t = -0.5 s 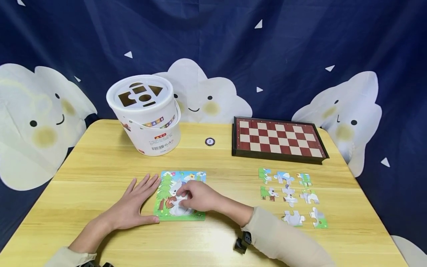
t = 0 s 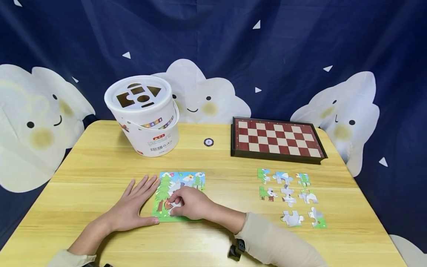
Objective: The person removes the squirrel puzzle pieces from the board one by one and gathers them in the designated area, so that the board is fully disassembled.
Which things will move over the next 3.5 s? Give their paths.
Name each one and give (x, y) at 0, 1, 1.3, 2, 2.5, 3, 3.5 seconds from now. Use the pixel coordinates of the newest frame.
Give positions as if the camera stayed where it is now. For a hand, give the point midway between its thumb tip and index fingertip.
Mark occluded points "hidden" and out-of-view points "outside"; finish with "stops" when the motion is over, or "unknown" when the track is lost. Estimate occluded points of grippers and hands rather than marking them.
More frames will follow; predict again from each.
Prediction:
green puzzle piece with tree trunk and acorn: (163, 208) (163, 207) (164, 205) (201, 194) (235, 195) (259, 206) hidden
right hand: (168, 210) (167, 207) (169, 204) (206, 193) (240, 192) (264, 203) unknown

